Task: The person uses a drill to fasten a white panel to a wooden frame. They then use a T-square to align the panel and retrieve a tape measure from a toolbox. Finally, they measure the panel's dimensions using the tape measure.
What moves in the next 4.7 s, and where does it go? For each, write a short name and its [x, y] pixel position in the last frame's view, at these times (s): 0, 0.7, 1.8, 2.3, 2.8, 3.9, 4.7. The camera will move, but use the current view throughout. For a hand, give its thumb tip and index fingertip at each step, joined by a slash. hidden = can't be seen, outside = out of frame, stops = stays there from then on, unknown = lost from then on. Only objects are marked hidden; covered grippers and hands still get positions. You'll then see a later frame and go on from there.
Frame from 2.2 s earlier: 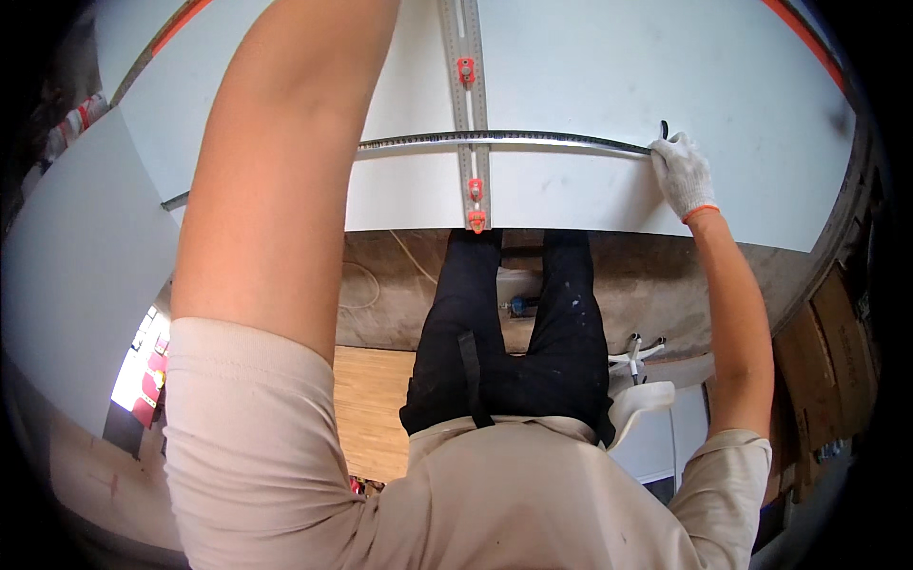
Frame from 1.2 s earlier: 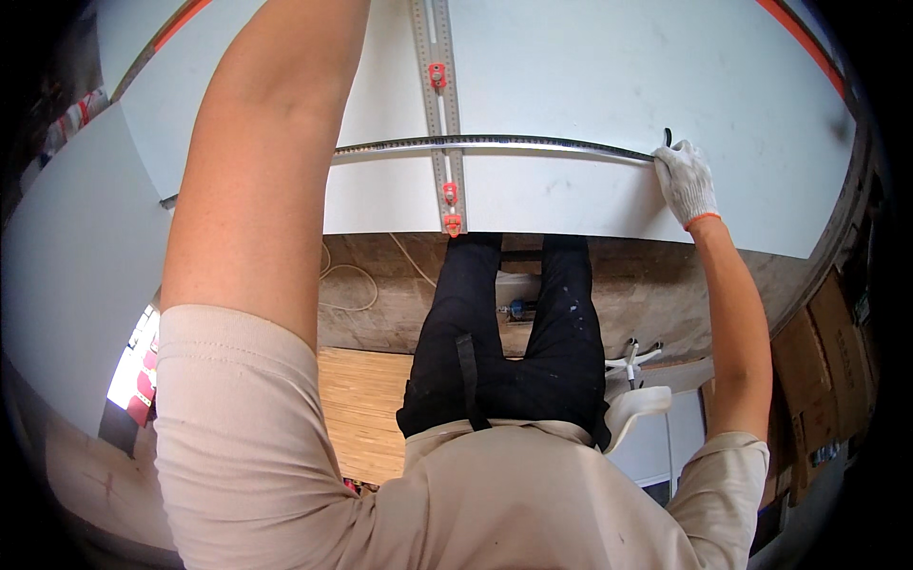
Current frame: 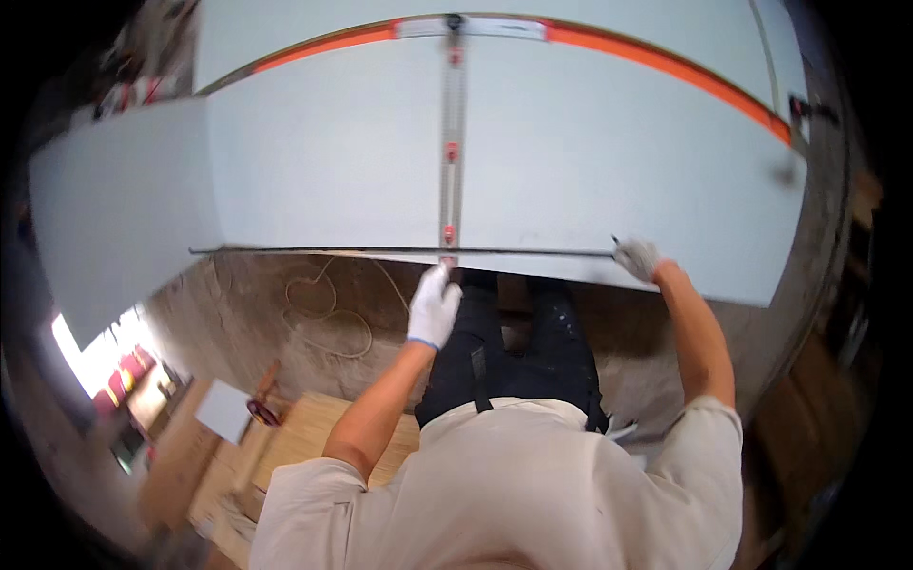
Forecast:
red tape measure with steel blade: [625, 256] [582, 335] [354, 262] [378, 235] [391, 235] stops
left hand: [453, 287]/[450, 266] [514, 303]/[516, 307] [379, 239]/[381, 238] [402, 211]/[394, 220] [416, 213]/[408, 217] [414, 213]/[405, 224] [423, 212]/[413, 226]
right hand: [616, 256]/[623, 261] [573, 315]/[575, 307] [613, 244]/[601, 244] [650, 219]/[642, 223] [663, 222]/[657, 225] [660, 223]/[649, 226] [656, 228]/[649, 230]

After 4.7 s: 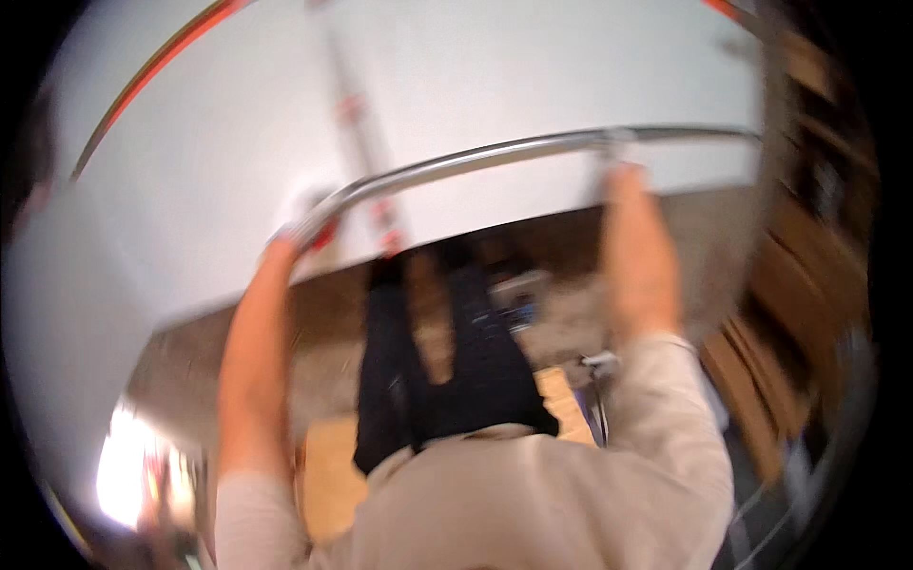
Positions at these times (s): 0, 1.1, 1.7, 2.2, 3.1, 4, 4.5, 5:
red tape measure with steel blade: [321, 231] [328, 233] [334, 226] [349, 289] [419, 299] [539, 180] [503, 133] [498, 122]
left hand: [342, 197]/[337, 217] [346, 196]/[338, 203] [348, 195]/[340, 205] [378, 272]/[370, 259] [369, 251]/[399, 240] [236, 222]/[245, 221] [212, 219]/[223, 216] [247, 209]/[253, 217]
right hand: [617, 133]/[609, 137] [601, 128]/[597, 136] [605, 128]/[599, 135] [638, 147]/[625, 155] [417, 280]/[416, 274] [549, 173]/[540, 156] [510, 128]/[515, 127] [493, 119]/[495, 119]

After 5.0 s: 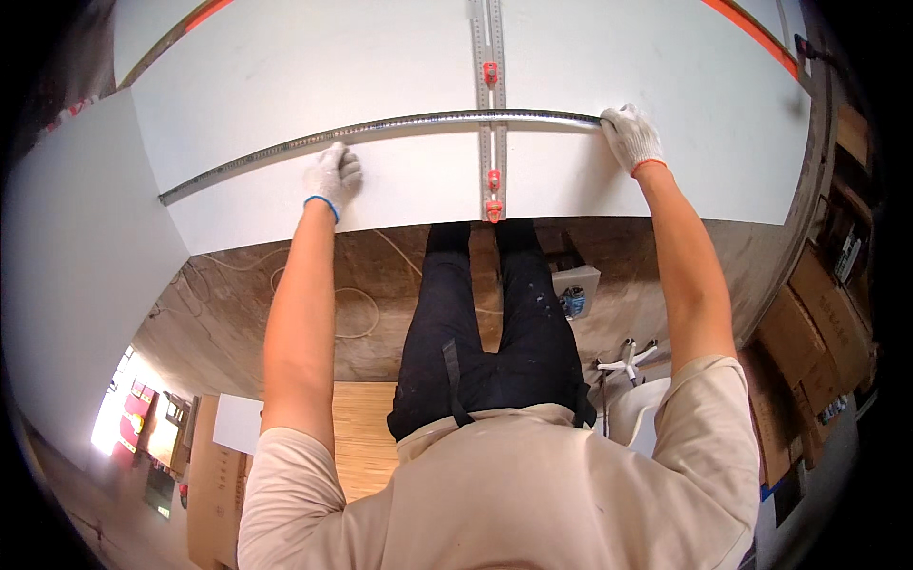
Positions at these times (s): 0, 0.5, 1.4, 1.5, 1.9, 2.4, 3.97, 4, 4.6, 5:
red tape measure with steel blade: [611, 124] [610, 121] [610, 126] [610, 125] [609, 123] [611, 124] [608, 124] [607, 122] [610, 120] [636, 75]
left hand: [340, 142]/[344, 151] [448, 17]/[434, 4] outside outside outside outside [377, 168]/[341, 157] [380, 170]/[343, 160] [388, 178]/[353, 167] [381, 183]/[348, 169]
right hand: [609, 120]/[607, 120] [609, 120]/[612, 122] [609, 120]/[608, 122] [609, 121]/[609, 121] [608, 121]/[607, 119] [608, 120]/[609, 120] [606, 121]/[607, 122] [606, 121]/[607, 122] [610, 117]/[608, 116] [630, 68]/[629, 68]

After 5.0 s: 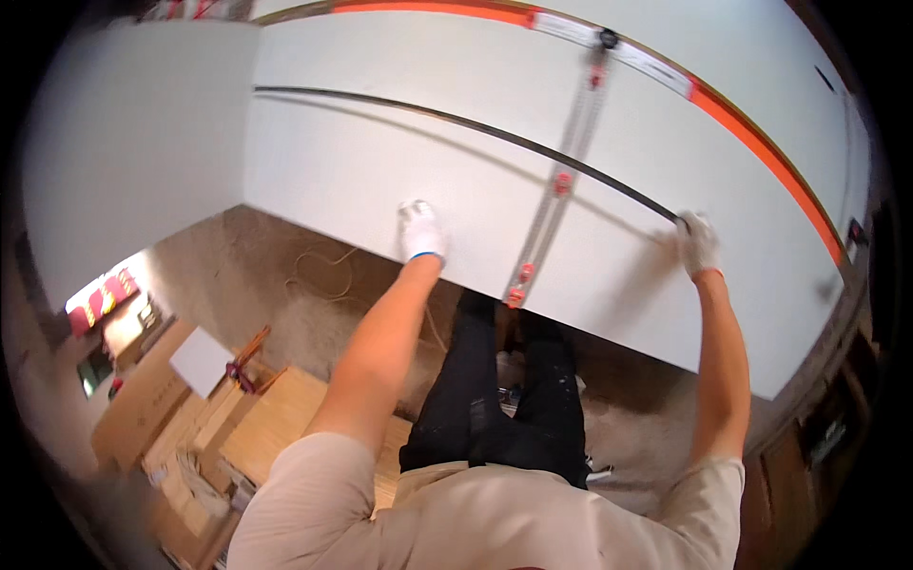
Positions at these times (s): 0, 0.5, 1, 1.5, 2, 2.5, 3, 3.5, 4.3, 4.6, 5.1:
red tape measure with steel blade: [685, 227] [685, 194] [676, 180] [677, 183] [677, 183] [677, 184] stops
left hand: [435, 232]/[414, 207] [443, 232]/[415, 205] [443, 232]/[414, 206] [462, 151]/[452, 123] [605, 52]/[609, 33] [610, 56]/[611, 28] stops
right hand: [682, 219]/[681, 218] [684, 189]/[682, 188] [676, 176]/[675, 176] [677, 179]/[677, 180] [677, 180]/[677, 180] [677, 182]/[677, 181] [679, 183]/[679, 181] stops

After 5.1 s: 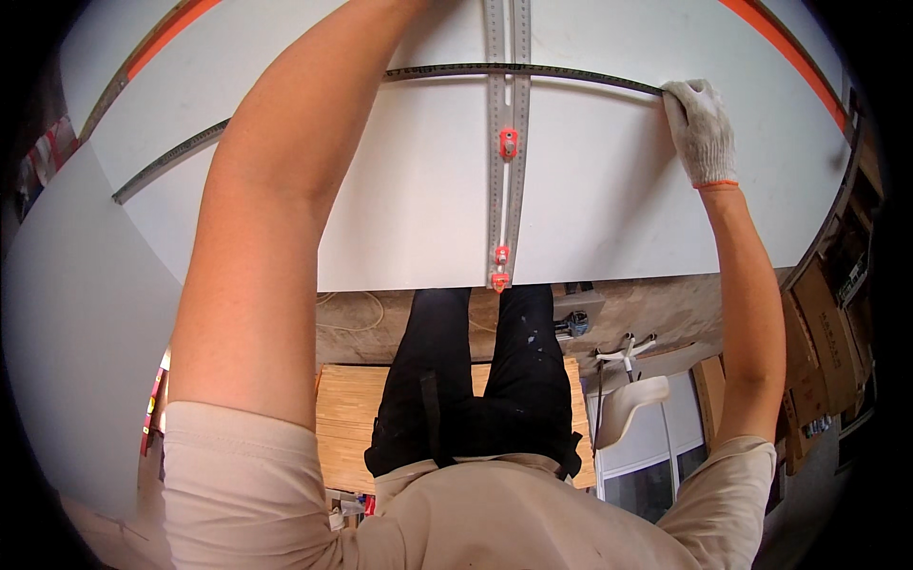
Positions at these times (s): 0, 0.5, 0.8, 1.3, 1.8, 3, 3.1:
red tape measure with steel blade: [672, 95] [673, 95] [672, 97] [676, 111] [674, 111] [610, 107] [653, 118]
metal T-square with red sliders: [508, 142] [509, 143] [509, 143] [516, 144] [517, 140] [446, 143] [492, 134]
right hand: [672, 94]/[670, 88] [672, 94]/[671, 88] [672, 94]/[670, 89] [669, 107]/[668, 99] [674, 109]/[673, 100] [679, 125]/[682, 121] [671, 124]/[675, 120]

